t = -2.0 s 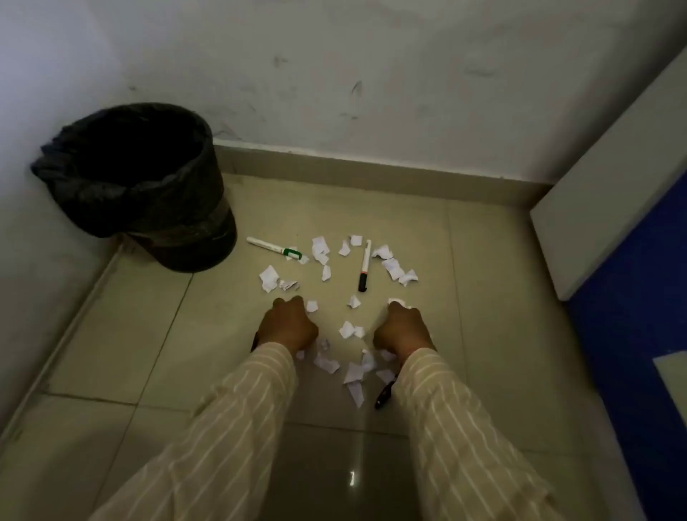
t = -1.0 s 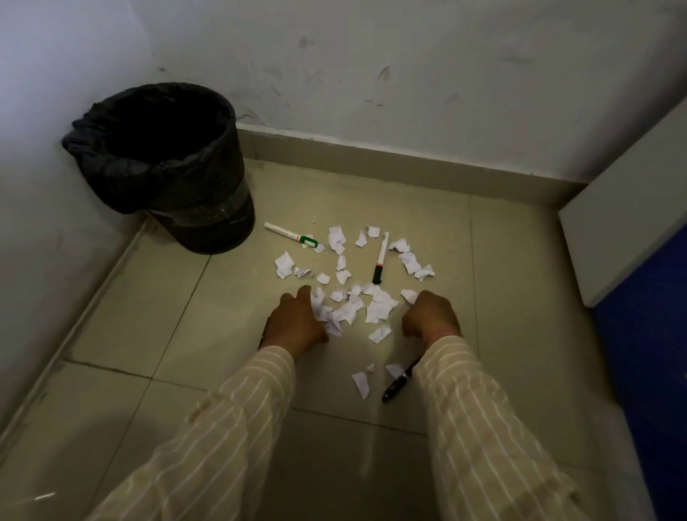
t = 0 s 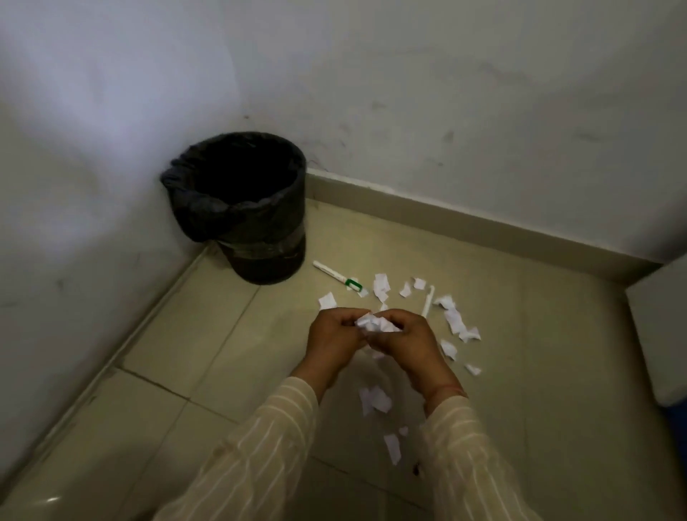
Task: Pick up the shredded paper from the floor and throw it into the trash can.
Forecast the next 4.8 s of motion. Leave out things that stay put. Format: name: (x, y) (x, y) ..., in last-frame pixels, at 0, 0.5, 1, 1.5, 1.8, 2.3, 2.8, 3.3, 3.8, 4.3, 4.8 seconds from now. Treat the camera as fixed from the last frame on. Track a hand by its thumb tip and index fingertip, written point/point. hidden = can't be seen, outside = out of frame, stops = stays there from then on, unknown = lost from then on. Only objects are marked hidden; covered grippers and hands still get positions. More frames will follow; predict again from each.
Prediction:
bunch of white paper scraps: (376, 323) (263, 141) (257, 191) (257, 191) (257, 191) (257, 191) (257, 191) (257, 191) (257, 191) hidden hidden
bunch of white paper scraps: hidden hidden hidden (373, 348) (376, 354) (376, 360) (377, 363) (375, 374) (376, 372) (296, 181) hidden
left hand: (372, 336)/(380, 321) (240, 137)/(249, 123) (305, 221)/(322, 198) (347, 324)/(348, 306) (357, 339)/(363, 330) (354, 351)/(357, 333) (369, 358)/(370, 337) (362, 392)/(362, 347) (387, 378)/(376, 378) (300, 186)/(305, 179) (210, 156)/(223, 126)
right hand: (365, 336)/(371, 328) (235, 141)/(245, 134) (339, 241)/(347, 242) (366, 421)/(380, 404) (396, 382)/(408, 374) (384, 386)/(394, 395) (391, 375)/(384, 368) (383, 381)/(389, 349) (372, 380)/(376, 380) (294, 200)/(297, 190) (292, 177)/(280, 163)

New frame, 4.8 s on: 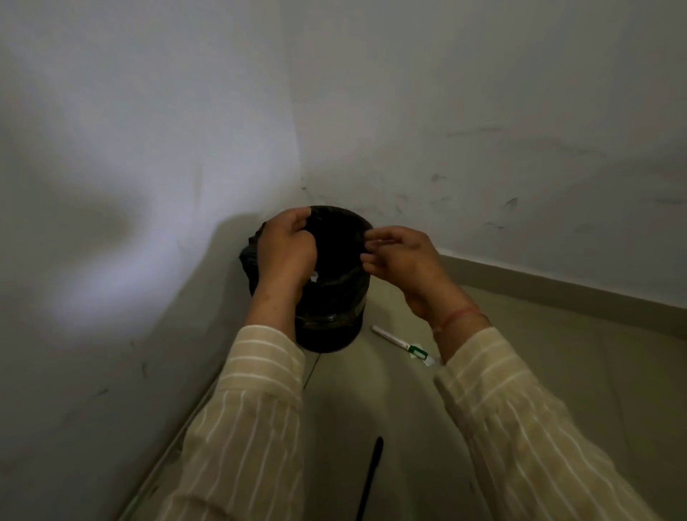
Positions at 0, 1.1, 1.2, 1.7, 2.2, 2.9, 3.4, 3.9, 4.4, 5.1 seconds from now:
bunch of white paper scraps: (544, 403) (544, 403) (534, 389) (471, 443) (479, 448) (461, 369) (327, 214) hidden hidden hidden
left hand: (303, 240)/(311, 210) (478, 429)/(490, 406) (475, 425)/(487, 404) (455, 423)/(464, 417) (486, 493)/(472, 427) (464, 389)/(462, 374) (319, 231)/(323, 217) (325, 236)/(337, 211) (485, 429)/(498, 429) (456, 410)/(464, 385)
right hand: (379, 257)/(367, 243) (510, 443)/(515, 430) (518, 430)/(530, 402) (488, 454)/(482, 451) (474, 478)/(482, 442) (453, 394)/(457, 388) (323, 238)/(316, 222) (376, 265)/(372, 246) (536, 440)/(519, 425) (540, 453)/(523, 422)

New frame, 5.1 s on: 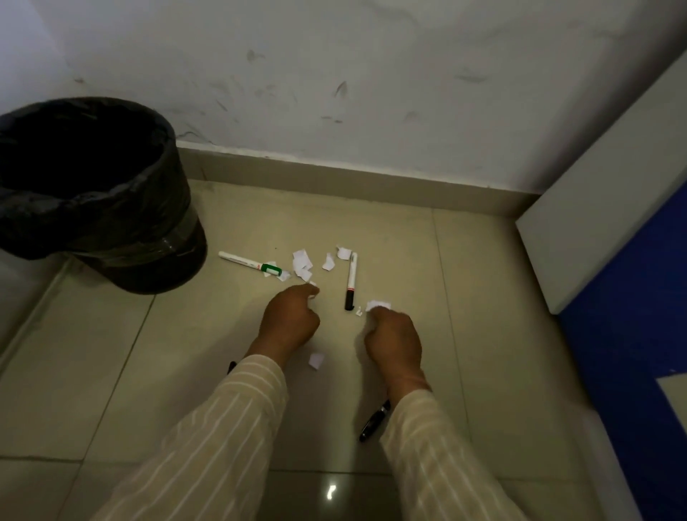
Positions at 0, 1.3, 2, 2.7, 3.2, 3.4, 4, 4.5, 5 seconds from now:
bunch of white paper scraps: (304, 265) (297, 304) (297, 329) (313, 350) (317, 356) (320, 358) (307, 357) stops
left hand: (304, 316)/(314, 290) (267, 312)/(267, 286) (265, 315)/(263, 292) (289, 342)/(292, 317) (310, 393)/(300, 323) (309, 403)/(303, 333) (299, 351)/(291, 313) (271, 331)/(262, 306) (276, 336)/(267, 314)
right hand: (379, 331)/(368, 310) (304, 307)/(292, 276) (307, 312)/(298, 312) (377, 322)/(368, 306) (359, 356)/(358, 325) (367, 342)/(365, 326) (310, 312)/(300, 291) (273, 294)/(269, 297) (295, 281)/(282, 270)

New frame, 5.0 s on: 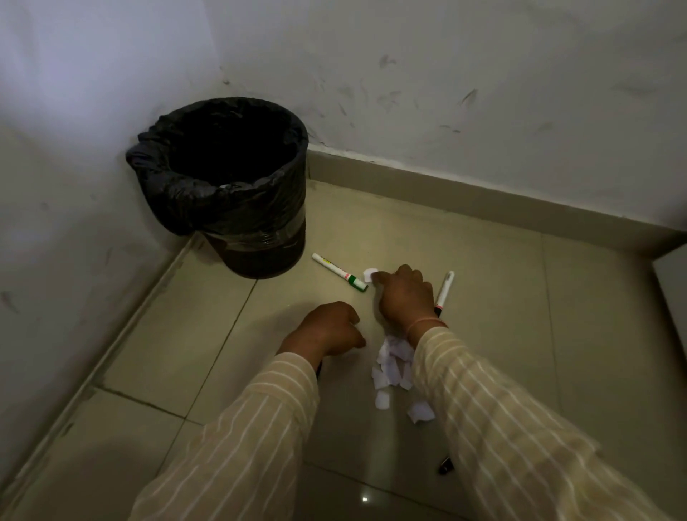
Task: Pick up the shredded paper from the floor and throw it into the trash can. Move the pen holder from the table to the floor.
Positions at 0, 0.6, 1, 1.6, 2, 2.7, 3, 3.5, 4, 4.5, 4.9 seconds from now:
bunch of white paper scraps: (393, 367) (392, 366) (408, 376) (399, 376) (404, 378) (409, 359) (385, 230) (243, 147) (248, 196) stops
left hand: (366, 342)/(356, 317) (371, 347)/(371, 320) (387, 417)/(393, 353) (387, 405)/(388, 353) (375, 413)/(373, 340) (410, 379)/(406, 366) (366, 250)/(375, 239) (195, 118)/(209, 107) (195, 6)/(233, 52) unknown
right hand: (387, 290)/(374, 276) (404, 353)/(394, 338) (422, 426)/(434, 365) (397, 411)/(398, 358) (438, 375)/(435, 337) (400, 359)/(423, 380) (365, 264)/(376, 254) (228, 137)/(236, 118) (273, 43)/(262, 51) unknown

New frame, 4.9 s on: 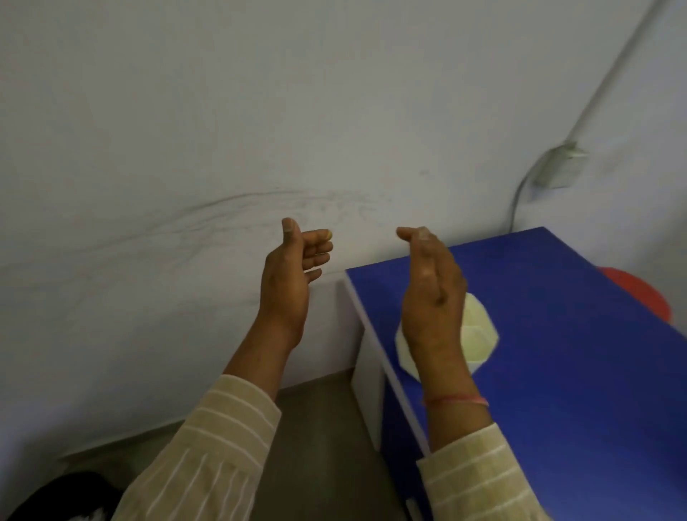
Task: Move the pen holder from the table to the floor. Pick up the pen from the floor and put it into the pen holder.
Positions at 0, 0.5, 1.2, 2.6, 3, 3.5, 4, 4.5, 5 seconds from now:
cream octagonal pen holder: (472, 335) (472, 335) (250, 405) outside outside stops
white marker with black cap: (250, 492) (250, 492) (250, 492) (250, 492) (259, 498) (214, 507) outside stops
left hand: (285, 225)/(328, 233) (391, 262)/(419, 269) (156, 386)/(210, 367) outside outside outside outside outside outside
right hand: (425, 238)/(405, 227) (528, 291)/(496, 287) (294, 373)/(265, 370) (255, 508)/(247, 499) (260, 504)/(263, 497) (208, 507)/(214, 504) outside outside outside

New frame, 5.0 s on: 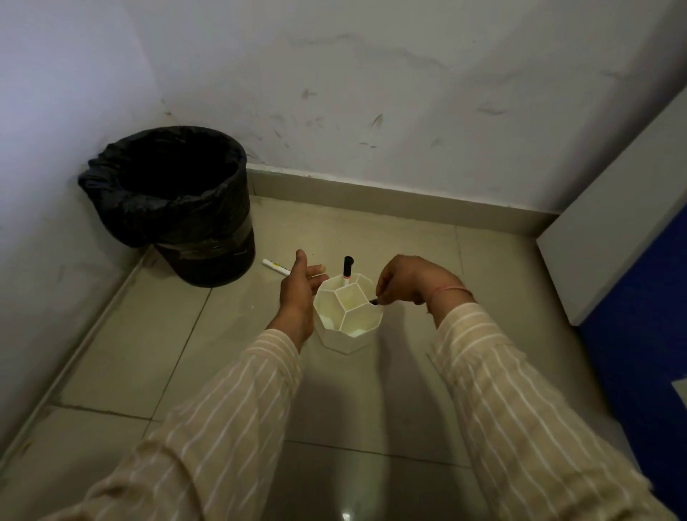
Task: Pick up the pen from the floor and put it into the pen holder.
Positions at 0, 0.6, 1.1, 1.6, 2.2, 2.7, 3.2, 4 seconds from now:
white marker with green cap: (278, 267) (278, 267) (278, 267) (278, 267) (278, 267) (281, 262) (366, 230) (347, 328)
thick black pen with silver trim: (377, 301) (364, 279) stops
slim black pen: hidden (264, 388) (276, 360) (330, 291) (321, 309) stops
left hand: (302, 252)/(327, 272) (241, 237)/(274, 252) (238, 241)/(272, 256) (279, 247)/(309, 263) (251, 254)/(283, 267) (244, 257)/(274, 270) (301, 262)/(332, 282) (300, 263)/(336, 283)
right hand: (383, 302)/(382, 298) (289, 305)/(289, 309) (272, 342)/(285, 334) (324, 294)/(330, 283) (300, 247)/(294, 252) (299, 272)/(301, 268) (378, 220)/(378, 211) (385, 262)/(385, 272)

